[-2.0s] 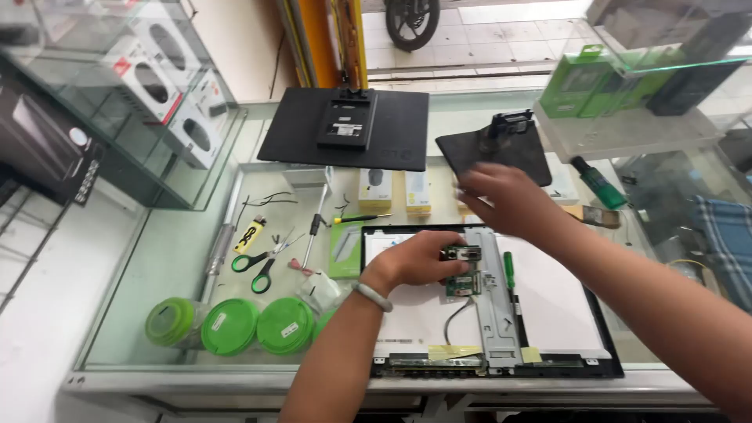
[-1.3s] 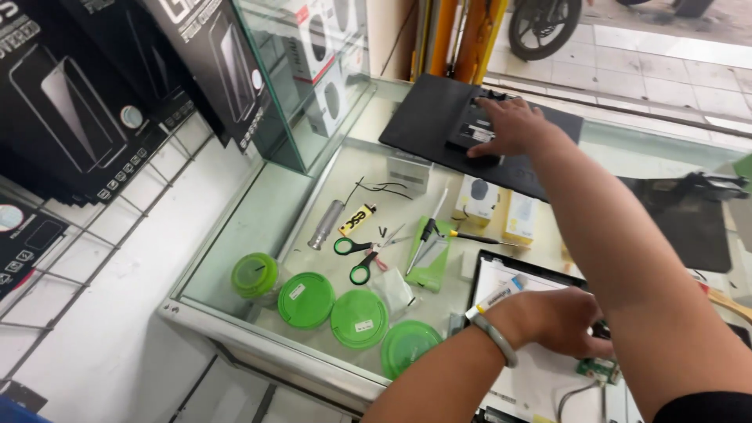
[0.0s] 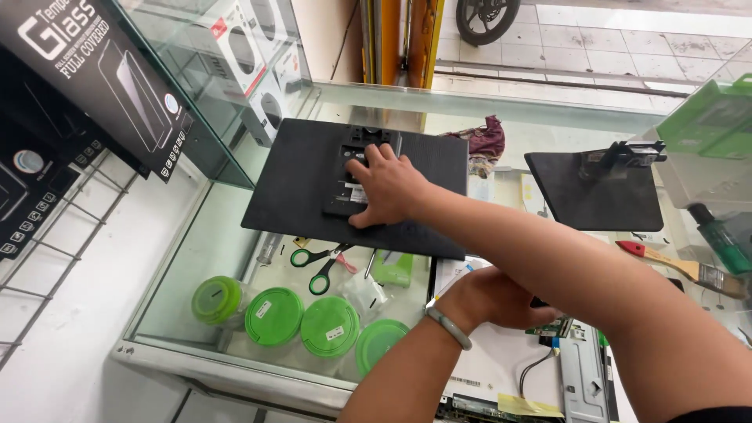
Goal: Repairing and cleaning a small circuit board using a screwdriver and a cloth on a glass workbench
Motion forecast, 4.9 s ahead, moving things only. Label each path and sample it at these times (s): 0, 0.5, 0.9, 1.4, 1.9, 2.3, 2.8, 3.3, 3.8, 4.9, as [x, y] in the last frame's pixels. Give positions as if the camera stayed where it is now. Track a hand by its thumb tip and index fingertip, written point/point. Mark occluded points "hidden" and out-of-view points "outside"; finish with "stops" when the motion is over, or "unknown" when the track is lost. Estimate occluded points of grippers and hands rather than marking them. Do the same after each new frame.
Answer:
small green circuit board: [550, 321] [560, 301] [540, 271] [515, 213] [555, 253] [592, 262] [573, 280] [575, 288] [572, 297] [565, 297]
maroon patterned cloth: [479, 143] [471, 147] [530, 72] [577, 141] [616, 276] [683, 299] outside outside stops
green bottle with black cap: [719, 239] [719, 239] [719, 239] [719, 239] [719, 239] [719, 239] [719, 239] [698, 232] outside [731, 276]
left hand: [565, 313]/[555, 297] [562, 299]/[567, 278] [543, 275]/[545, 253] [508, 206]/[503, 195] [553, 249]/[553, 226] [551, 264]/[548, 232] [560, 295]/[562, 247] [565, 299]/[565, 254] [557, 307]/[567, 267] [556, 305]/[561, 265]
right hand: [353, 226]/[355, 172] [500, 143]/[493, 137] [559, 36]/[546, 37] [584, 95]/[581, 95] [586, 257]/[590, 255] [617, 262]/[626, 245] [597, 289]/[602, 277] [686, 247]/[712, 231] outside/[747, 227] outside/[745, 227]

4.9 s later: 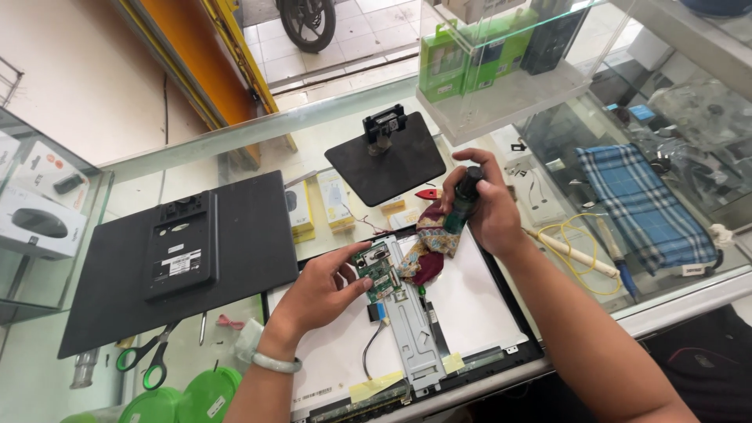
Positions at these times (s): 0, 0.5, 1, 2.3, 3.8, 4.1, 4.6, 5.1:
small green circuit board: [376, 271] [375, 269] [369, 249] [364, 245] [383, 267] stops
green bottle with black cap: [463, 200] [460, 209] [466, 213] [407, 251] [401, 243] [411, 232] [445, 208] [464, 185]
left hand: [367, 284]/[365, 245] [364, 283]/[363, 242] [360, 267]/[352, 228] [357, 258]/[375, 236] [348, 246]/[403, 265] [344, 244]/[400, 257] [344, 246]/[398, 245] [341, 246]/[396, 246]
right hand: [482, 180]/[459, 156] [466, 194]/[439, 186] [478, 172]/[437, 187] [394, 280]/[393, 247] [402, 238]/[387, 244] [408, 241]/[405, 218] [430, 217]/[447, 162] [443, 190]/[462, 156]

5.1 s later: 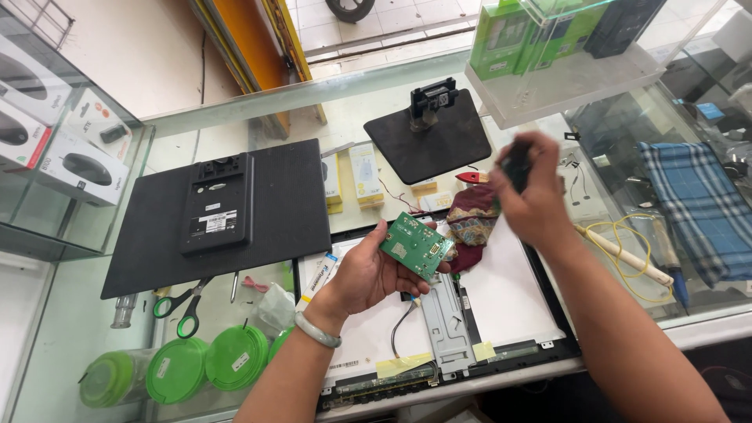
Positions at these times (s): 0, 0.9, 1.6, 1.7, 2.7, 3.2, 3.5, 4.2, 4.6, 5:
small green circuit board: [416, 244] [411, 243] [404, 245] [404, 244] [401, 238] [402, 235] stops
maroon patterned cloth: [470, 223] [470, 223] [489, 212] [478, 191] [478, 198] [422, 248] [412, 239] [411, 233] [405, 236] [403, 236]
green bottle with black cap: [512, 170] [603, 140] [562, 139] stops
left hand: [381, 220]/[436, 226] [380, 217]/[431, 225] [376, 220]/[424, 228] [376, 221]/[424, 227] [368, 217]/[421, 215] [370, 215]/[416, 211] stops
right hand: [493, 173]/[520, 138] [528, 180]/[516, 142] [478, 217]/[460, 211] [488, 208]/[484, 199] [476, 187]/[487, 188] [444, 233]/[433, 237] [437, 235]/[423, 242] [428, 246]/[430, 250] [420, 255]/[429, 261] [413, 255]/[422, 261]

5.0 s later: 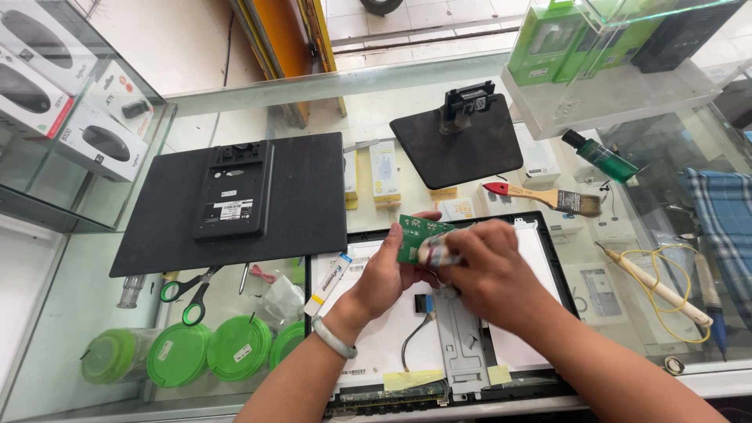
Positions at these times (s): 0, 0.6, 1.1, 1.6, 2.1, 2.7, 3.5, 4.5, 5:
small green circuit board: [424, 240] [416, 241] [422, 247] [414, 232] [425, 239] [424, 243] [424, 252] [428, 251] [407, 232]
maroon patterned cloth: [437, 253] [425, 256] [440, 234] [433, 242] [439, 228] [442, 225] [442, 223] [444, 232] [442, 230]
left hand: [395, 221]/[439, 213] [380, 218]/[434, 217] [391, 221]/[440, 222] [384, 219]/[431, 211] [400, 226]/[433, 202] [401, 232]/[440, 226] [406, 226]/[439, 200] [405, 229]/[434, 204] [388, 220]/[412, 193]
right hand: [434, 266]/[442, 273] [415, 276]/[425, 281] [432, 251]/[438, 249] [425, 272]/[418, 272] [433, 255]/[431, 247] [440, 242]/[435, 235] [419, 277]/[422, 252] [450, 254]/[428, 234] [441, 258]/[427, 253]

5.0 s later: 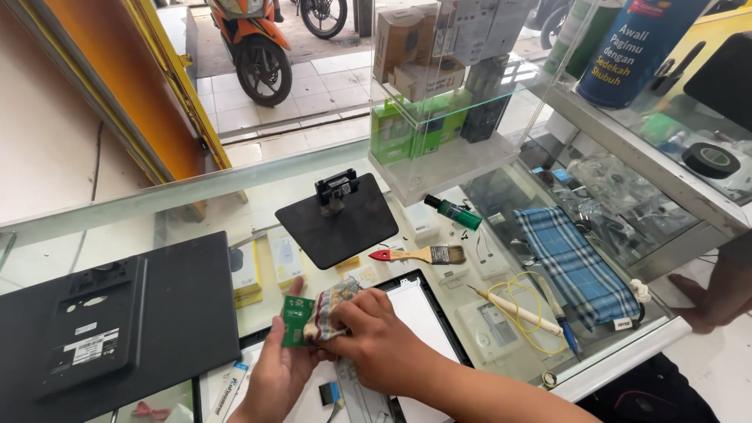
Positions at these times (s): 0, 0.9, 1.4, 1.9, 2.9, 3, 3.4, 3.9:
small green circuit board: [301, 321] [303, 322] [310, 321] [315, 328] [297, 317] [299, 317] [294, 318] [305, 319]
left hand: [277, 314]/[300, 280] [283, 314]/[310, 281] [293, 316]/[325, 287] [287, 314]/[327, 291] [270, 310]/[284, 275] [272, 310]/[295, 275] [267, 310]/[290, 274] [277, 316]/[307, 281]
right hand: [335, 341]/[320, 338] [326, 348]/[324, 342] [330, 344]/[315, 335] [342, 338]/[304, 323] [344, 342]/[337, 353] stops

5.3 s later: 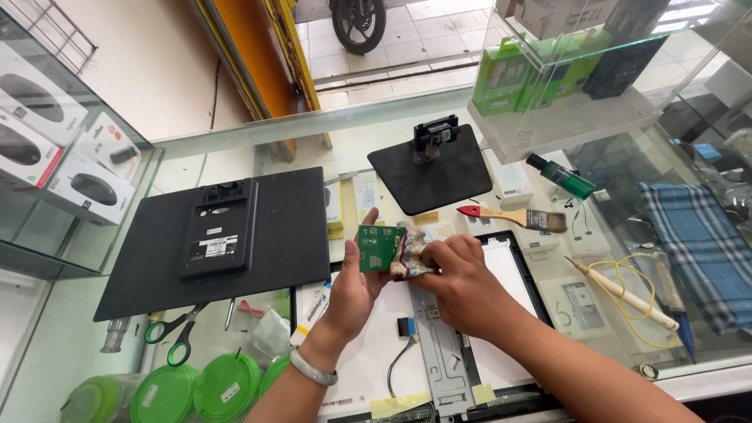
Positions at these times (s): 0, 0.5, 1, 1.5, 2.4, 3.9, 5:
small green circuit board: [380, 248] [390, 256] [404, 275] [407, 271] [401, 266] [409, 255] [393, 243]
maroon patterned cloth: [408, 253] [414, 251] [411, 254] [424, 246] [411, 249] [432, 283] [428, 278]
left hand: [347, 241]/[376, 210] [363, 247]/[397, 220] [382, 257]/[411, 246] [387, 258]/[415, 254] [385, 257]/[407, 226] [434, 288]/[396, 225] [406, 270]/[378, 215]
right hand: [432, 276]/[420, 286] [425, 271]/[417, 281] [438, 280]/[407, 265] [438, 270]/[408, 245] [427, 279]/[400, 264] [448, 259]/[423, 247] [449, 238]/[441, 242]

